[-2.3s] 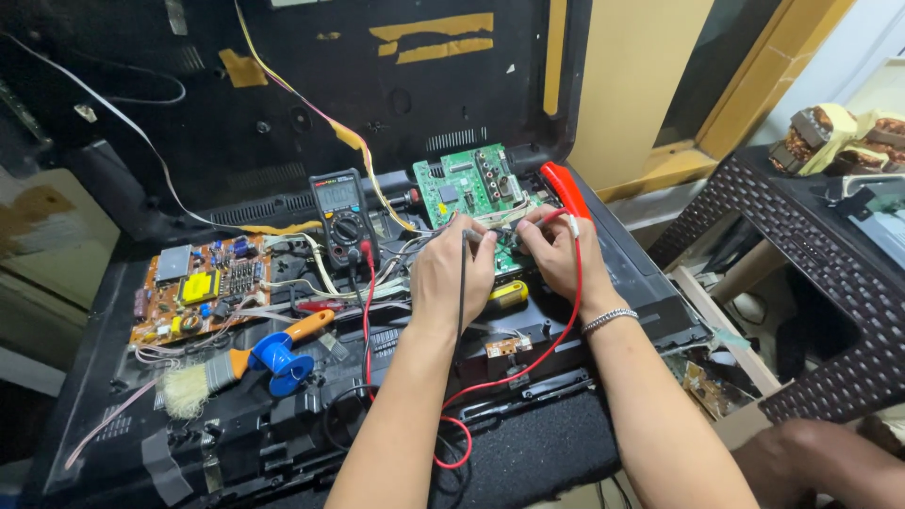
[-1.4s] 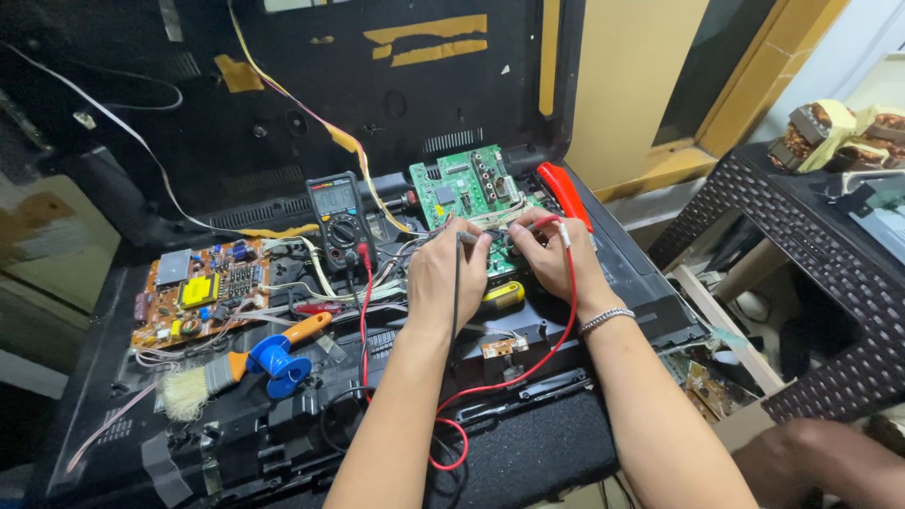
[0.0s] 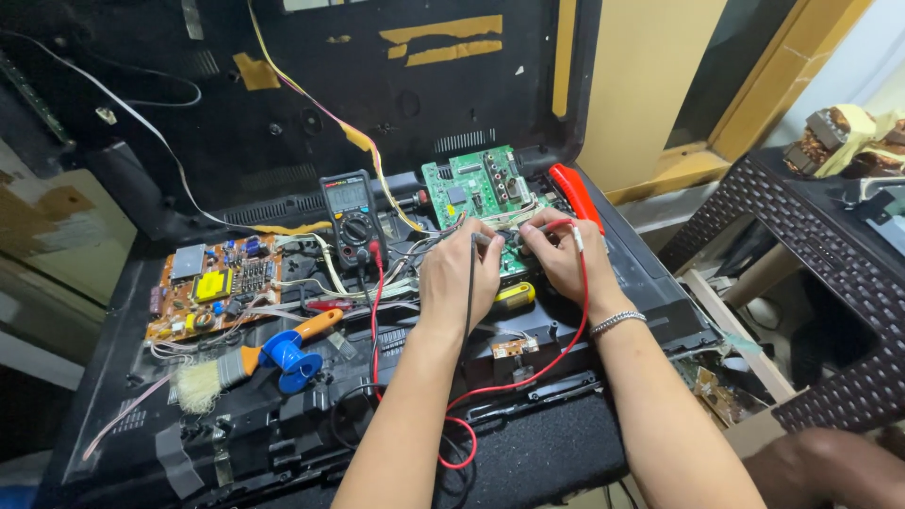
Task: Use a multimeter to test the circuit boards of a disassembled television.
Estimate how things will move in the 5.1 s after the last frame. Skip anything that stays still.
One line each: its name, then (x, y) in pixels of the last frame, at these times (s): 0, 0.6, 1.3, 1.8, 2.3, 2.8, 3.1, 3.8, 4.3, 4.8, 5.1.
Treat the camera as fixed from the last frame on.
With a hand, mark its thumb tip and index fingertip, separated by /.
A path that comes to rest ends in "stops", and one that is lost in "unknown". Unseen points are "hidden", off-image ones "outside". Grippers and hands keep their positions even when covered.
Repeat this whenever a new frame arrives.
red multimeter probe: (556, 225) (553, 221) (556, 220) (557, 219) (554, 221) (553, 220) (554, 219) (554, 218) (554, 220) (612, 206) (613, 200)
right hand: (526, 231)/(523, 244) (523, 232)/(522, 238) (528, 229)/(527, 239) (530, 229)/(530, 236) (526, 232)/(527, 240) (527, 230)/(528, 241) (527, 231)/(528, 241) (527, 229)/(529, 237) (526, 232)/(528, 239) (582, 200)/(572, 216) (582, 202)/(577, 225)

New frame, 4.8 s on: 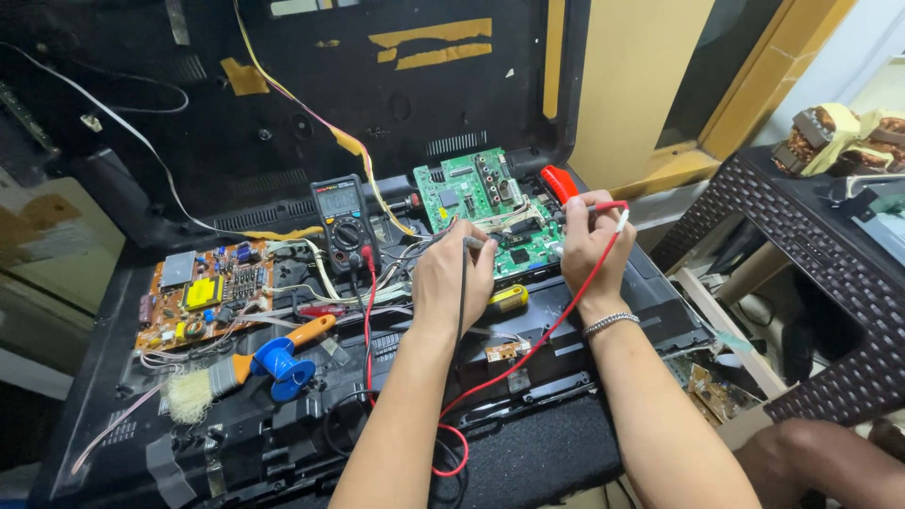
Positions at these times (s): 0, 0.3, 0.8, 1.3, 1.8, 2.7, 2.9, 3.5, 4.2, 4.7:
red multimeter probe: (604, 206) (605, 200) (594, 203) (602, 201) (613, 202) (607, 204) (594, 210) (507, 201) (498, 216) (503, 219)
gray multimeter probe with black lead: (474, 243) (474, 244) (475, 245) (473, 245) (473, 244) (471, 241) (425, 225) (351, 228) (438, 235) (439, 240)
left hand: (490, 247)/(484, 247) (491, 246)/(484, 246) (490, 247)/(484, 248) (490, 247)/(482, 248) (490, 245)/(482, 247) (491, 243)/(484, 245) (452, 202)/(455, 204) (374, 200)/(377, 196) (451, 236)/(449, 228) (444, 244)/(443, 228)
right hand: (575, 201)/(565, 217) (575, 203)/(569, 225) (568, 209)/(565, 225) (576, 204)/(571, 227) (575, 205)/(567, 227) (581, 198)/(574, 205) (569, 200)/(567, 199) (479, 196)/(472, 193) (482, 225)/(468, 209) (484, 222)/(472, 215)

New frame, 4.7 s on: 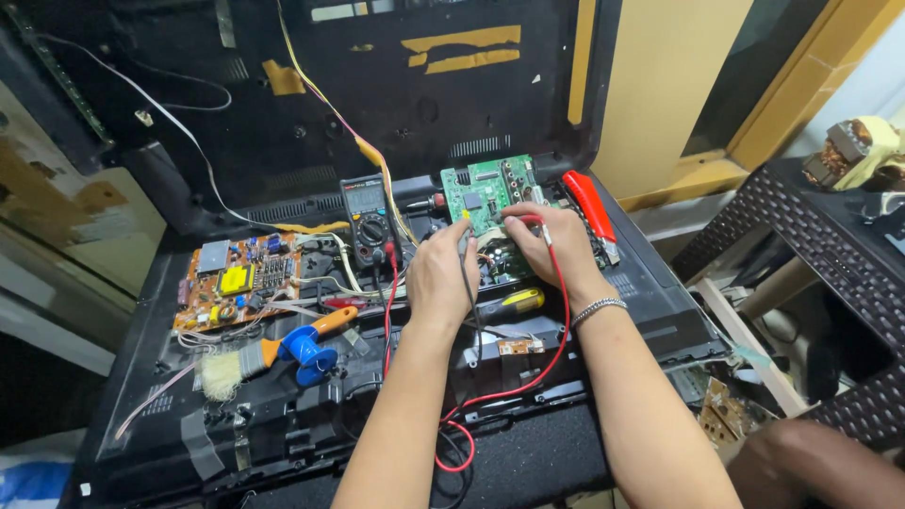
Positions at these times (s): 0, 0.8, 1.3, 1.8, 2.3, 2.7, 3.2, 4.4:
gray multimeter probe with black lead: (465, 238) (461, 238) (464, 237) (466, 239) (467, 240) (467, 241) (470, 239) (437, 221)
left hand: (470, 241)/(469, 225) (466, 240)/(463, 223) (468, 242)/(467, 225) (471, 242)/(469, 225) (470, 243)/(468, 226) (471, 242)/(470, 226) (476, 236)/(477, 216) (442, 216)/(438, 203)

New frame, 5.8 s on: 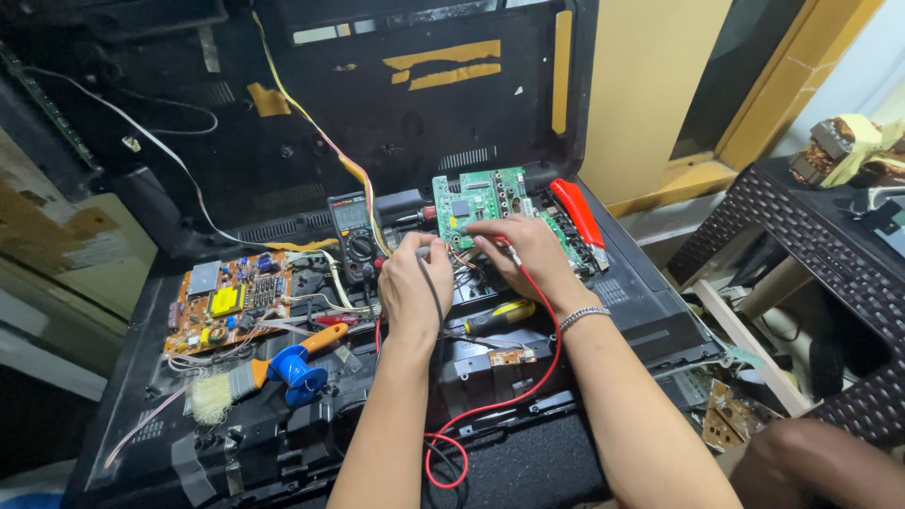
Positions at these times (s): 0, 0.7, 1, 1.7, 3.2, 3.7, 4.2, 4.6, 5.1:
gray multimeter probe with black lead: (423, 253) (445, 280) (455, 291) (455, 291) (455, 285) hidden hidden hidden hidden
left hand: (433, 245)/(439, 246) (453, 286)/(458, 267) (455, 286)/(457, 268) (455, 286)/(456, 266) (457, 280)/(455, 257) (458, 280)/(452, 265) (459, 278)/(454, 258) stops

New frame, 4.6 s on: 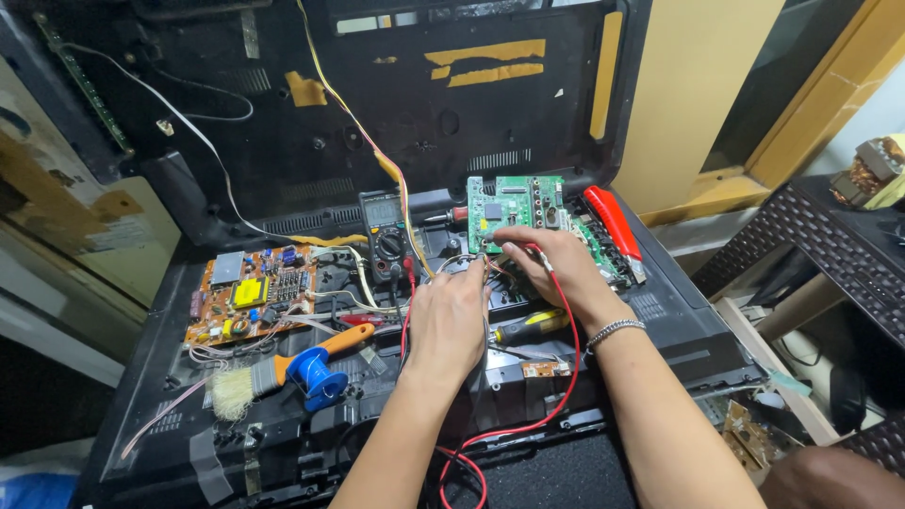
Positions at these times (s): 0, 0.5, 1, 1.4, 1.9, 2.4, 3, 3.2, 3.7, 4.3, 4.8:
left hand: (487, 286)/(483, 265) (487, 286)/(483, 265) (487, 286)/(483, 264) (487, 287)/(483, 267) (486, 284)/(483, 263) (486, 285)/(483, 262) (486, 286)/(483, 265) (486, 289)/(484, 267) (484, 287)/(481, 265) (469, 274)/(465, 254) (466, 273)/(467, 253)

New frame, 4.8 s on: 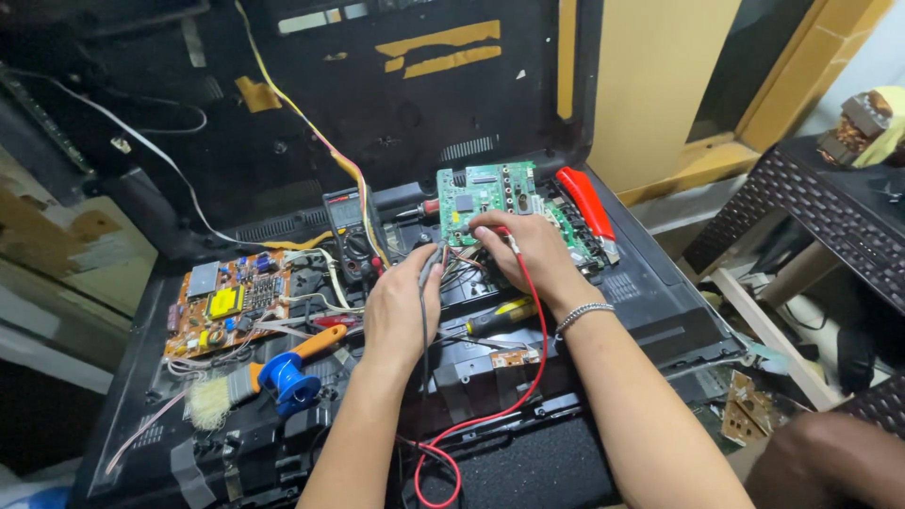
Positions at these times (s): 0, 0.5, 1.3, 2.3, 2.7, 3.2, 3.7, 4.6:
gray multimeter probe with black lead: (430, 263) (430, 266) (431, 259) (438, 269) (442, 268) (445, 270) stops
left hand: (436, 268)/(437, 248) (438, 269)/(440, 250) (438, 266)/(437, 246) (443, 273)/(441, 252) (449, 273)/(447, 252) stops

